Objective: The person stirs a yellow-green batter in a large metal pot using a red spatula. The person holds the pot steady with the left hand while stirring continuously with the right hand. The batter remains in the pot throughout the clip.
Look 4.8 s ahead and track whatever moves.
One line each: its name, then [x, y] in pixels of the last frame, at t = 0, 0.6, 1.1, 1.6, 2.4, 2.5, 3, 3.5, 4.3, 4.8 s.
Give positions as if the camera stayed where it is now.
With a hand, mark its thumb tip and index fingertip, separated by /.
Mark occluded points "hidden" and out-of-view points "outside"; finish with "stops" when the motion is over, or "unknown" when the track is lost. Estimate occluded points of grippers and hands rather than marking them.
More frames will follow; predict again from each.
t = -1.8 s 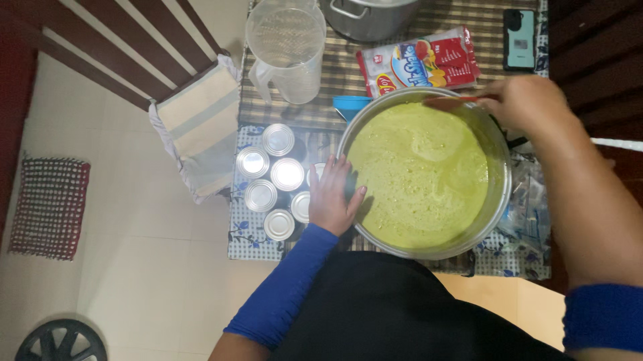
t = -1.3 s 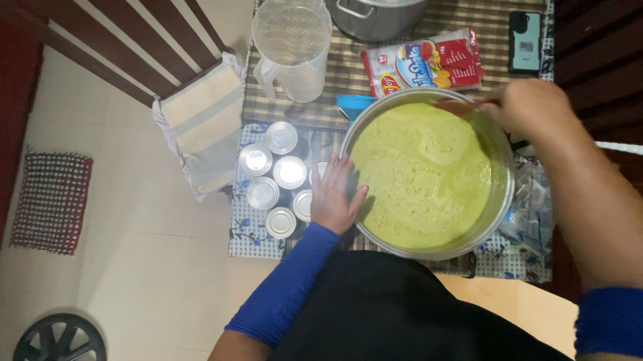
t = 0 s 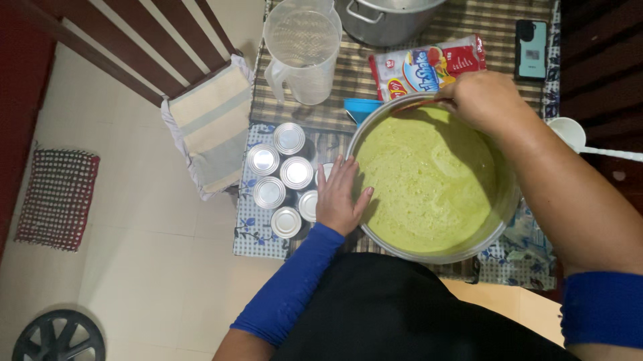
red spatula: [442, 98] [500, 159] [492, 210] [499, 190] [503, 150] [501, 143] [516, 152] [504, 135] [504, 131] [489, 172]
right hand: [440, 109]/[438, 99] [517, 181]/[519, 169] [506, 232]/[510, 218] [510, 210]/[515, 199] [512, 159]/[519, 152] [509, 152]/[514, 146] [524, 158]/[530, 155] [509, 141]/[516, 134] [511, 136]/[516, 131] [504, 189]/[505, 178]

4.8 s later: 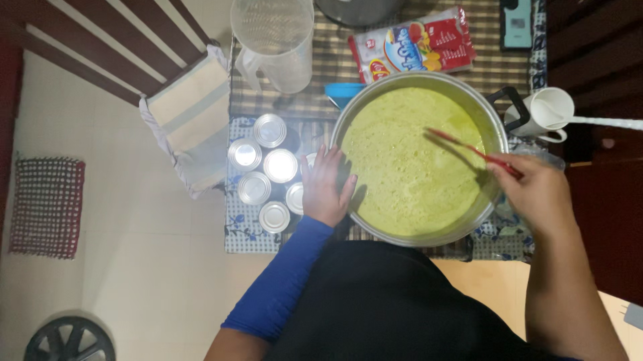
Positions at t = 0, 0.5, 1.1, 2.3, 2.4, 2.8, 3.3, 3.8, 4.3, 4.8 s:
red spatula: [474, 151] [434, 194] [439, 166] [423, 159] [400, 168] [398, 143] [447, 123] [471, 115] [492, 118] [461, 91]
right hand: [490, 168]/[491, 156] [448, 209]/[448, 199] [450, 182]/[451, 170] [438, 177]/[434, 170] [415, 184]/[412, 177] [408, 157]/[410, 150] [454, 134]/[460, 126] [480, 128]/[484, 118] [503, 127]/[506, 119] [472, 97]/[475, 82]

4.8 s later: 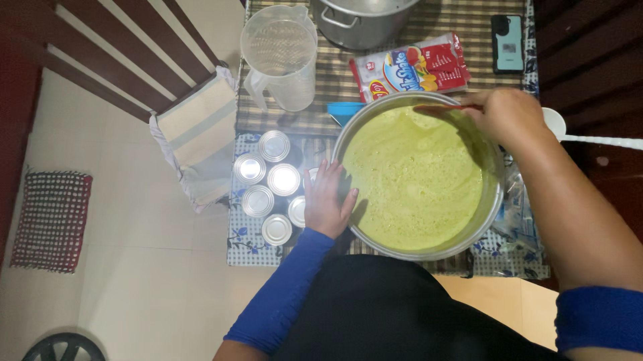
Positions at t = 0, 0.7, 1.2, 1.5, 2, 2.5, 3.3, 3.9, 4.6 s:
red spatula: [452, 107] [453, 102] [483, 114] [438, 96] [476, 109] [461, 145] [459, 108] [443, 98] [437, 97]
right hand: [463, 113]/[465, 99] [468, 108]/[469, 98] [492, 118]/[498, 111] [446, 104]/[453, 93] [488, 115]/[495, 104] [475, 159]/[478, 147] [473, 120]/[477, 113] [455, 106]/[454, 95] [448, 103]/[447, 92]

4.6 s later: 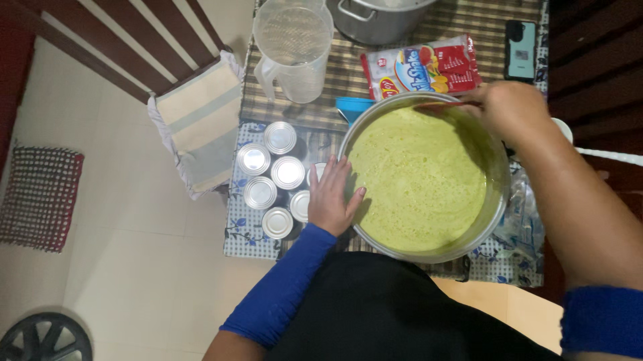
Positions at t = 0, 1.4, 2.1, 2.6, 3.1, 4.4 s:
red spatula: [451, 104] [460, 116] [473, 110] [480, 115] [432, 119] [483, 117]
right hand: [462, 111]/[462, 100] [473, 125]/[475, 115] [487, 118]/[491, 110] [493, 120]/[499, 112] [449, 127]/[447, 117] [495, 122]/[501, 112]

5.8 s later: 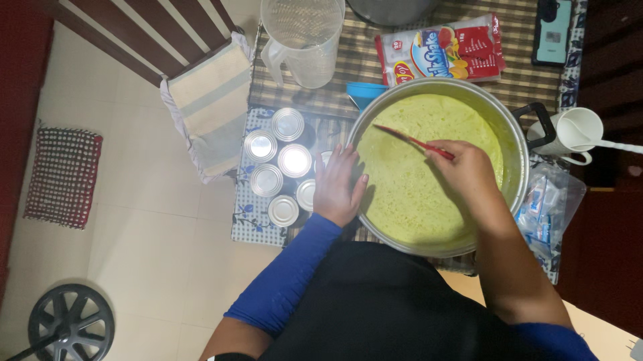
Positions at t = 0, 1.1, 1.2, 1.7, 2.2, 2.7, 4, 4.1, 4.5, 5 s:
red spatula: [414, 141] [450, 89] [450, 87] [463, 87] [479, 89] [411, 95] [447, 91] [426, 92] [428, 94] [508, 137]
right hand: [427, 156]/[431, 145] [463, 95]/[460, 83] [463, 94]/[460, 82] [473, 98]/[476, 88] [491, 95]/[494, 81] [429, 102]/[425, 94] [455, 91]/[460, 83] [435, 92]/[440, 86] [439, 96]/[438, 88] [516, 144]/[521, 137]

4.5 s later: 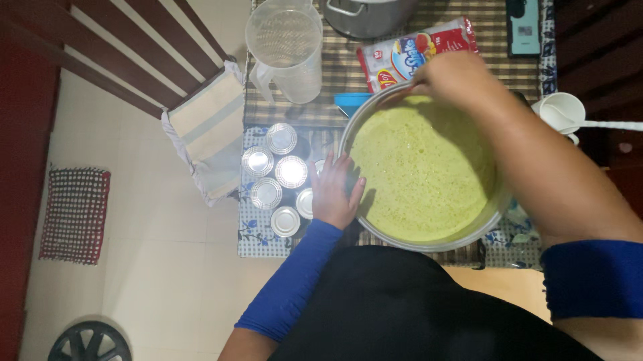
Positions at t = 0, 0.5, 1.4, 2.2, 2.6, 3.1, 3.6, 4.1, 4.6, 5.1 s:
red spatula: [407, 93] [492, 124] [476, 221] [373, 189] [392, 128] [473, 127] [451, 165] [401, 176] [405, 221] [446, 191]
right hand: [418, 94]/[416, 86] [501, 130]/[506, 123] [487, 230]/[492, 228] [378, 195]/[382, 198] [398, 133]/[402, 132] [477, 131]/[484, 134] [460, 177]/[462, 176] [407, 185]/[409, 184] [419, 231]/[419, 226] [460, 202]/[462, 198]

